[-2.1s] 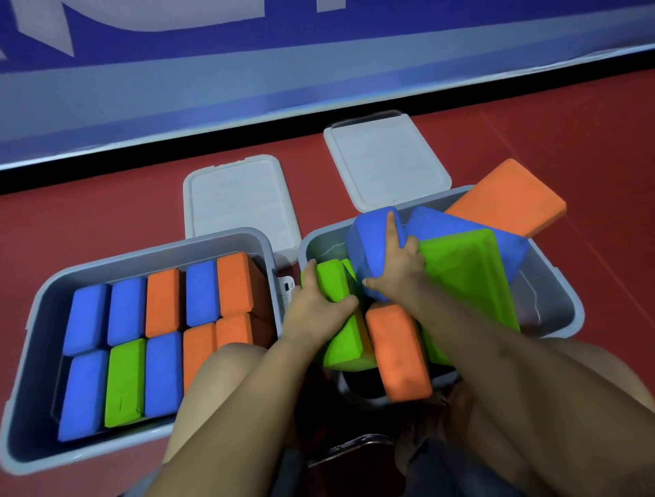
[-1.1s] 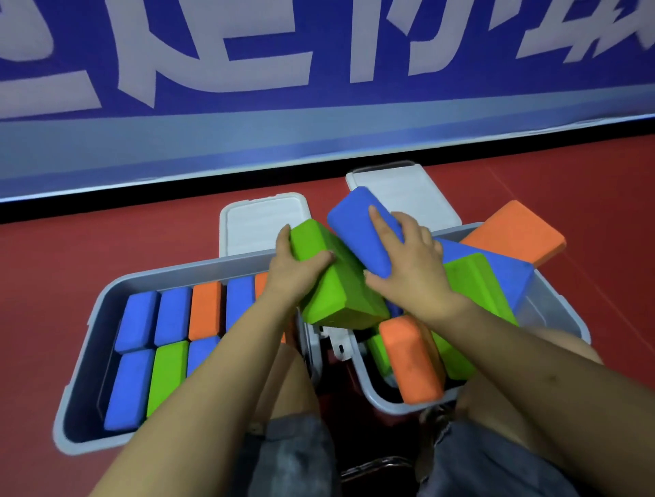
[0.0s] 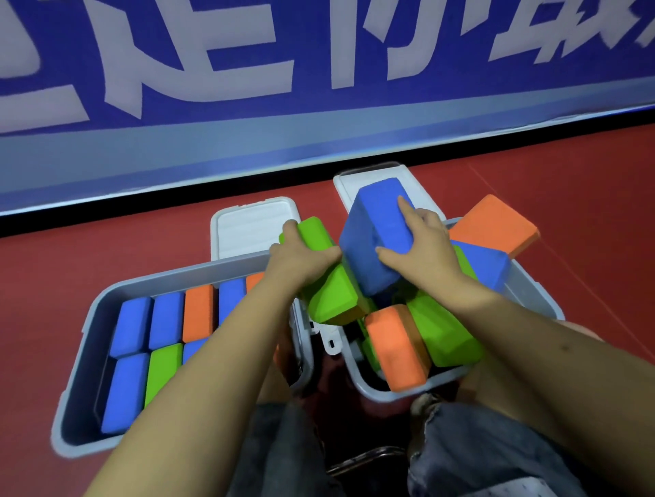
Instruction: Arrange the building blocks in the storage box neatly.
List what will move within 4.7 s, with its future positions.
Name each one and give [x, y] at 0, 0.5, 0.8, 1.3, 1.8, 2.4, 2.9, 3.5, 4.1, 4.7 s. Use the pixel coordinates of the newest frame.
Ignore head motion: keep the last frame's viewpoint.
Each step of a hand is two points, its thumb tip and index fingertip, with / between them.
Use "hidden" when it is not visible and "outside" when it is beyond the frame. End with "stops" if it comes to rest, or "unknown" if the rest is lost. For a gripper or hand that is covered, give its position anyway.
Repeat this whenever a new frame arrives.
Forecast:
green foam block: [325, 275] [337, 271] [312, 271] [293, 285] [307, 294] [330, 280] [352, 311] [378, 392] stops
blue foam block: [377, 236] [386, 233] [364, 242] [354, 261] [360, 277] [424, 252] [390, 232] [379, 242] [395, 225] [405, 210]
green foam block: [369, 354] [369, 354] [369, 354] [369, 354] [369, 354] [369, 354] [369, 354] [369, 354] [358, 335] [351, 324]
left hand: [338, 249]/[299, 226] [327, 243]/[288, 227] [315, 231]/[277, 210] [299, 228]/[262, 208] [312, 235]/[278, 225] [336, 244]/[296, 229] [364, 282]/[327, 265] [372, 289]/[357, 305] unknown
right hand: [379, 248]/[402, 193] [383, 267]/[399, 209] [364, 257]/[391, 206] [347, 257]/[378, 205] [348, 278]/[368, 216] [413, 255]/[432, 194] [390, 251]/[415, 193] [374, 236]/[391, 200] [396, 212]/[413, 187] [408, 186]/[424, 169]

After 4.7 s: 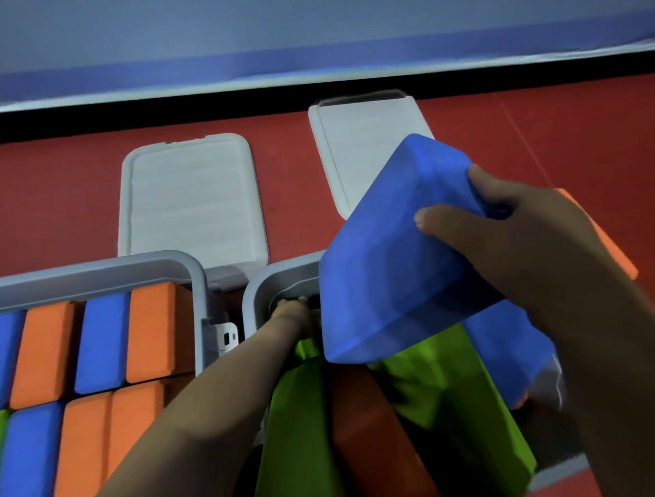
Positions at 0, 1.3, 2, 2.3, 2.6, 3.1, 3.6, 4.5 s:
blue foam block: [404, 251] [389, 310] [369, 352] [364, 363] [361, 370] [338, 379] [321, 377] [327, 390]
green foam block: [306, 346] [301, 365] [290, 380] [288, 383] [275, 386] [250, 390] [256, 379] [257, 489]
left hand: [319, 319]/[305, 302] [324, 337]/[277, 315] [322, 339]/[274, 314] [318, 348]/[269, 327] [315, 351]/[260, 328] [318, 391]/[226, 326] [298, 333]/[218, 298] [333, 302]/[273, 229]
right hand: [421, 204]/[463, 150] [370, 252]/[414, 168] [364, 288]/[416, 193] [351, 293]/[397, 198] [346, 288]/[398, 197] [318, 333]/[383, 230] [285, 333]/[351, 223] [408, 302]/[402, 293]

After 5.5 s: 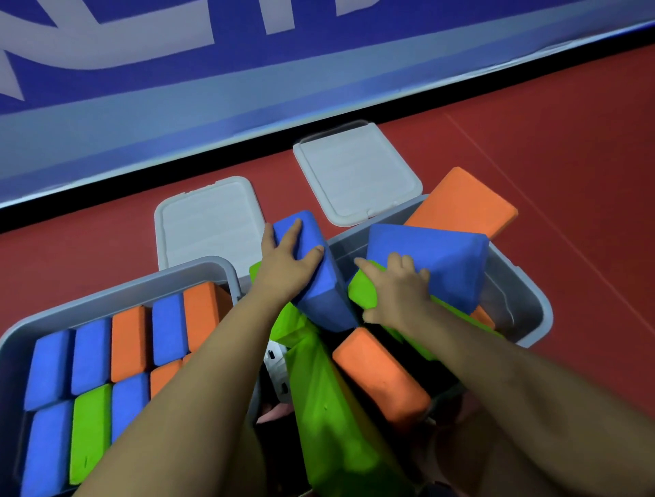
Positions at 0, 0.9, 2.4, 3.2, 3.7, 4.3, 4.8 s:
blue foam block: [315, 272] [386, 273] stops
green foam block: [409, 309] [344, 222] [294, 278] [296, 270] [300, 272] [306, 299] [306, 299]
blue foam block: [432, 261] [432, 261] [432, 261] [418, 265] [383, 193] [335, 179] [303, 162]
left hand: [319, 243]/[296, 216] [239, 201]/[280, 222] [290, 225]/[290, 213] [325, 215]/[323, 206] [287, 183]/[300, 190] [287, 162]/[287, 184] [266, 161]/[247, 177]
right hand: [365, 310]/[359, 252] [342, 262]/[324, 194] [318, 256]/[324, 207] [419, 264]/[474, 255] [376, 223]/[411, 168] [346, 208]/[345, 174] [403, 217]/[406, 212]

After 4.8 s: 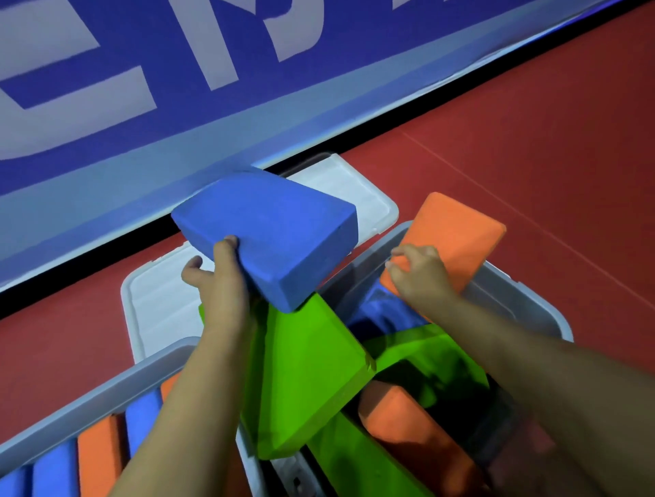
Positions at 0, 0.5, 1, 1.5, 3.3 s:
blue foam block: [268, 234] [265, 197] [266, 200] [282, 214] [284, 190]
orange foam block: [448, 244] [448, 244] [439, 252] [443, 239] [489, 283]
left hand: [226, 237]/[210, 252] [232, 218]/[215, 232] [237, 224]/[225, 234] [238, 240]/[224, 230] [255, 225]/[239, 220]
right hand: [390, 259]/[392, 251] [389, 326]/[390, 324] [437, 287]/[451, 302] [432, 241]/[478, 230] [387, 318]/[389, 285]

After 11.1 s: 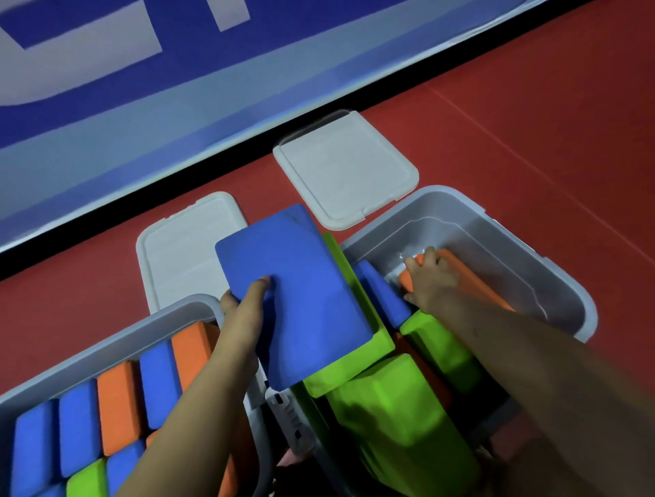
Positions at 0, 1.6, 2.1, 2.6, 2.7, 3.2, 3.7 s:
blue foam block: [295, 295] [284, 275] stops
orange foam block: [455, 279] [443, 247] [419, 261] [415, 266] [416, 266] [423, 266] [419, 273]
orange foam block: hidden [499, 312] [477, 306] [463, 302] [461, 304] [456, 261] [432, 246]
left hand: [265, 277]/[247, 283] [442, 227]/[414, 214] [406, 239]/[387, 244] [404, 233]/[409, 221] [409, 223]/[413, 222] [414, 212]/[414, 229] [405, 259]/[403, 226]
right hand: [400, 299]/[406, 260] [444, 294]/[469, 244] unknown

